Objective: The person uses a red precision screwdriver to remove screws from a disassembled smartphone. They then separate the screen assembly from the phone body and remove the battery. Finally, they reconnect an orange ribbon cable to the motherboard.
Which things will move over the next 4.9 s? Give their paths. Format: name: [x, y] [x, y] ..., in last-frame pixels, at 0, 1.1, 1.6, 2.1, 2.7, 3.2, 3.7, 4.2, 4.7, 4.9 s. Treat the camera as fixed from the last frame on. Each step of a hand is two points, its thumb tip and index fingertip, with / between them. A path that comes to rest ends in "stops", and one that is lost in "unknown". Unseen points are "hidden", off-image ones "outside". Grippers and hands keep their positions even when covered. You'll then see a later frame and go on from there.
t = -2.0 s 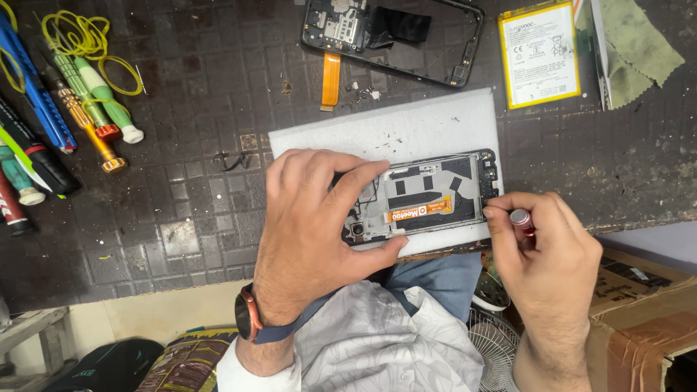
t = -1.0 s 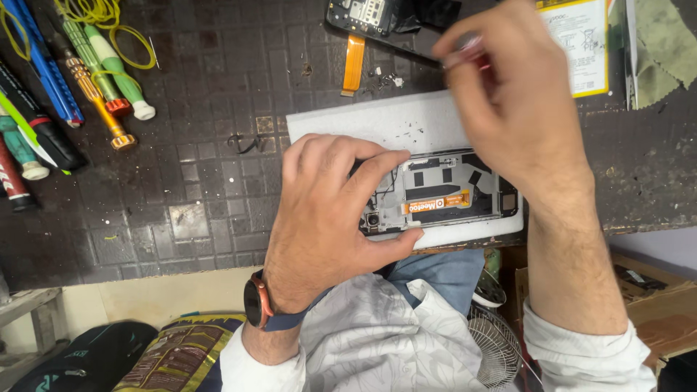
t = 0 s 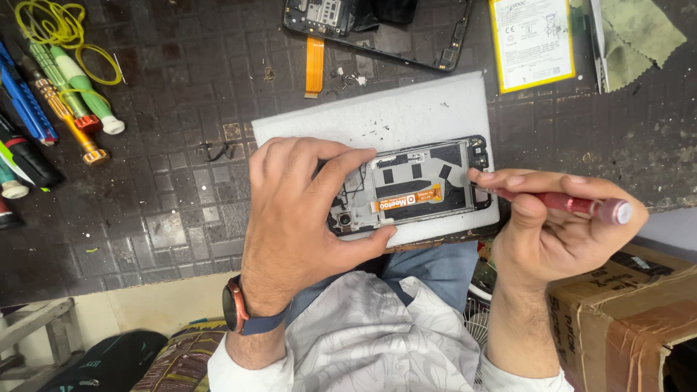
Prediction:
red precision screwdriver: [555, 201] [552, 215] [557, 206] [558, 206] [540, 204] [526, 210] [541, 204] [546, 206] [547, 211] [552, 202]
left hand: [388, 231]/[368, 157] [381, 249]/[364, 173] [380, 246]/[360, 171] [383, 241]/[362, 165] [384, 239]/[362, 163] stops
right hand: [527, 195]/[571, 186] [531, 215]/[580, 190] [535, 202]/[630, 213] [537, 204]/[638, 213] [508, 193]/[601, 212] [520, 206]/[582, 204] [526, 200]/[608, 211] [527, 207]/[618, 215] [525, 206]/[611, 224] [538, 199]/[618, 215]

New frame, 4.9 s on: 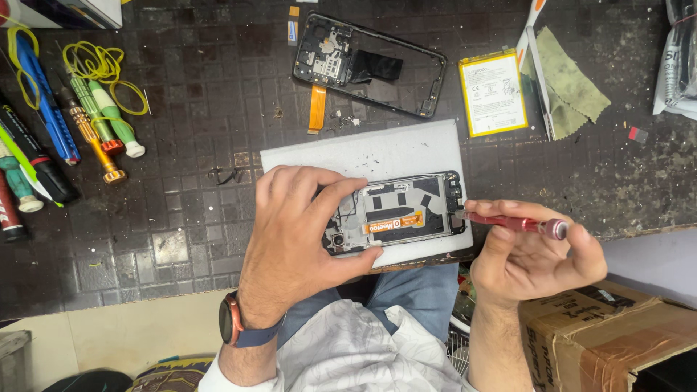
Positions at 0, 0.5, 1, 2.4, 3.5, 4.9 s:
red precision screwdriver: [515, 223] [511, 224] [516, 226] [516, 224] [514, 226] [527, 205]
right hand: [503, 221]/[566, 232] [497, 219]/[563, 230] [497, 220]/[571, 229] [495, 218]/[564, 232] [487, 225]/[572, 229] [512, 207]/[589, 199]

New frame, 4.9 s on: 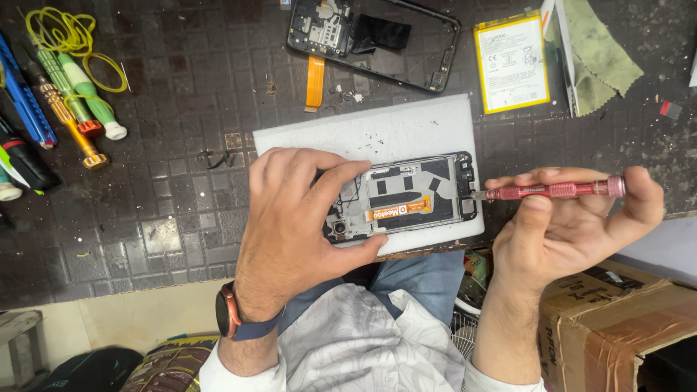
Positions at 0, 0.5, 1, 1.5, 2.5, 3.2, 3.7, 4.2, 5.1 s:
red precision screwdriver: [550, 191] [546, 193] [546, 191] [565, 185] [572, 243] [490, 174] [501, 175] [499, 191] [543, 129]
left hand: [379, 240]/[361, 168] [392, 238]/[372, 180] [465, 217]/[454, 200] [410, 173]/[408, 167] [353, 112]/[352, 95] [366, 122]/[361, 103] [367, 122]/[361, 104] [366, 123]/[361, 107] [314, 92]/[312, 91]
right hand: [533, 192]/[623, 184] [531, 191]/[611, 179] [535, 198]/[609, 181] [559, 189]/[634, 178] [515, 215]/[544, 214] [452, 177]/[477, 183] [479, 173]/[495, 172] [474, 178]/[488, 183] [525, 122]/[531, 118]

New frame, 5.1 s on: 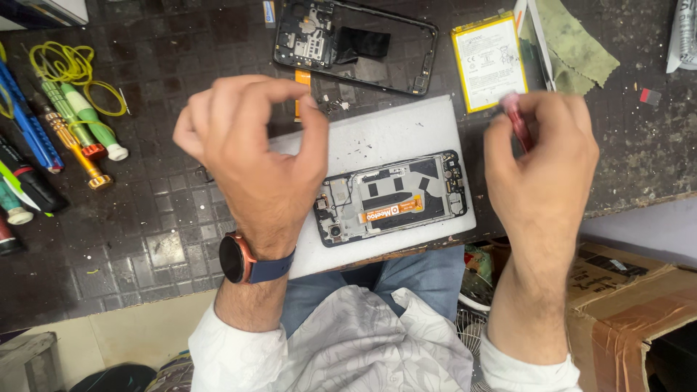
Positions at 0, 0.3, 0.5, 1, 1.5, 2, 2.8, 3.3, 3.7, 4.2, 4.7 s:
red precision screwdriver: [517, 122] [468, 55] [496, 53] [524, 50] [577, 38] [478, 32] [446, 30] stops
orange ribbon cable: [302, 81] [302, 81] [302, 81] [299, 89] [288, 76] [274, 57] [375, 67] [410, 111] [420, 112] stops
left hand: [304, 104]/[302, 103] [283, 107]/[274, 103] [308, 114]/[283, 106] [308, 117]/[287, 117] [290, 109]/[283, 113] [303, 108]/[291, 116] [363, 152]/[359, 146] [370, 172]/[366, 175] [369, 177]/[383, 169] [371, 176]/[384, 171] [372, 179]/[351, 111]
right hand: [505, 117]/[510, 113] [471, 60]/[477, 53] [498, 60]/[493, 49] [511, 49]/[510, 46] [549, 37]/[551, 28] [482, 61]/[498, 56] [444, 87]/[475, 78] [448, 98]/[470, 68] [487, 95]/[467, 88] [459, 103]/[460, 115] [471, 109]/[468, 124]

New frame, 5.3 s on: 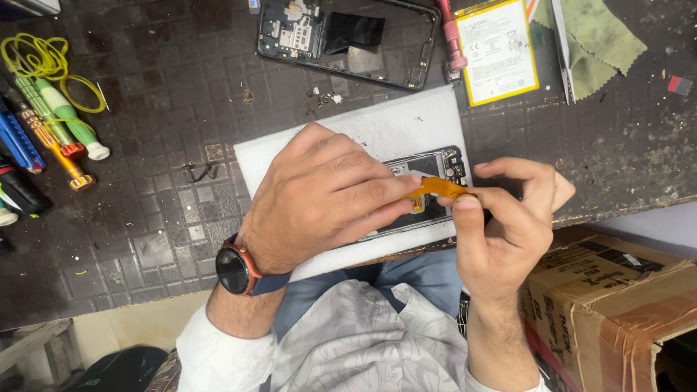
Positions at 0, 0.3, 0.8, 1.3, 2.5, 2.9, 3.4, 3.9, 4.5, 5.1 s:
orange ribbon cable: [429, 185] [427, 182] [415, 175] [413, 183] stops
left hand: [413, 209]/[414, 178] [408, 207]/[404, 186] [398, 204]/[395, 195] [398, 206]/[391, 197] [402, 204]/[394, 193] [403, 210]/[393, 195] [401, 210]/[394, 196] [399, 209]/[392, 197] [399, 203]/[391, 194] [396, 201]/[388, 192]
right hand: [454, 193]/[449, 198] [490, 207]/[484, 192] [470, 207]/[475, 192] [462, 208]/[453, 190] [464, 208]/[451, 190] [462, 213]/[451, 192] [459, 215]/[449, 188] [457, 215]/[448, 191] [450, 223]/[448, 190] [452, 229]/[449, 190]

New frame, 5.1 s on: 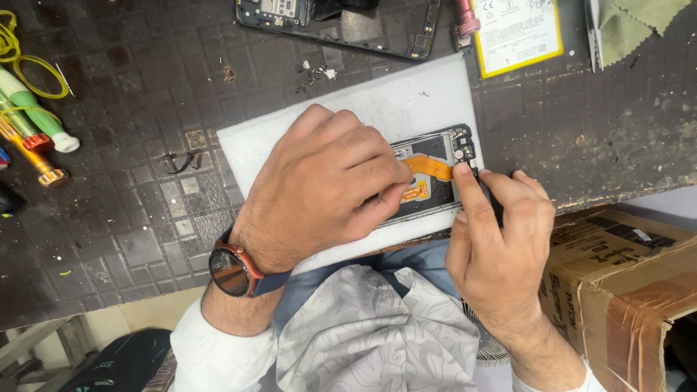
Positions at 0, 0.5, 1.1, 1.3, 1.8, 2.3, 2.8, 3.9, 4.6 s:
right hand: [463, 214]/[462, 173] [466, 215]/[464, 176] [463, 208]/[459, 168] [469, 202]/[462, 167] [480, 207]/[481, 175] [480, 206]/[460, 173] [479, 207]/[459, 170] [472, 210]/[458, 173] [481, 215]/[462, 182]

